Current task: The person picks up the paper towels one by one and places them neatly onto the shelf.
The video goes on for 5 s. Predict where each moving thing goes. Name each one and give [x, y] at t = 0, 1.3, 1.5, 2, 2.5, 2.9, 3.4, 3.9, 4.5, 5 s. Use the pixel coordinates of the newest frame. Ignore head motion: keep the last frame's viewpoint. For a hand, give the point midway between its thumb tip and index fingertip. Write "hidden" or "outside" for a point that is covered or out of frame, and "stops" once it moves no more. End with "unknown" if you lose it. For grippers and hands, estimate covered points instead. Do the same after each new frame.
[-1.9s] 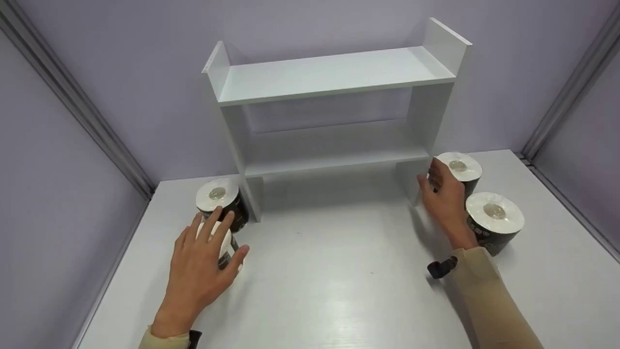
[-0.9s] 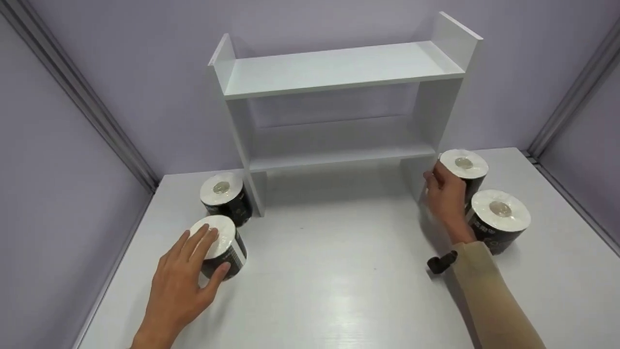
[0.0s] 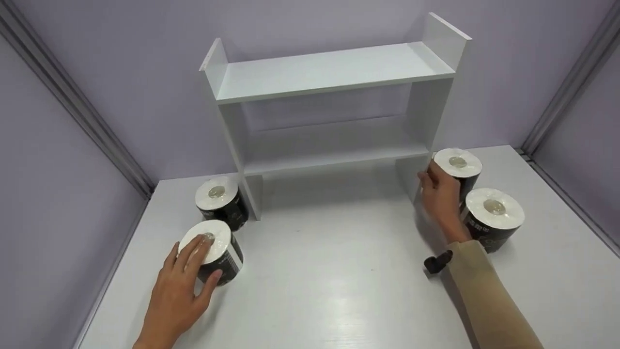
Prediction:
paper towel roll in black wrapper: [212, 252] [212, 252] [212, 252] [212, 252] [213, 251] [217, 249] [223, 243] [229, 241] [238, 237] [248, 230]
left hand: [218, 253] [222, 254] [221, 254] [221, 255] [221, 254] [226, 252] [232, 248] [237, 245] [247, 241] [258, 233]

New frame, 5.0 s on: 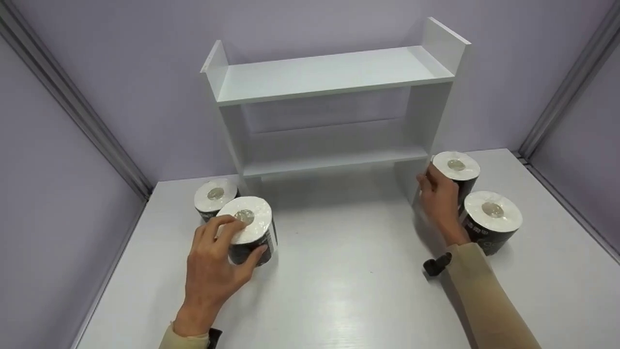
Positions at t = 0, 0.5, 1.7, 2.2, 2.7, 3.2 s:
paper towel roll in black wrapper: [248, 232] [251, 227] [264, 214] [266, 208] [266, 204] [265, 199]
left hand: [257, 235] [260, 230] [272, 215] [274, 210] [274, 204] [273, 200]

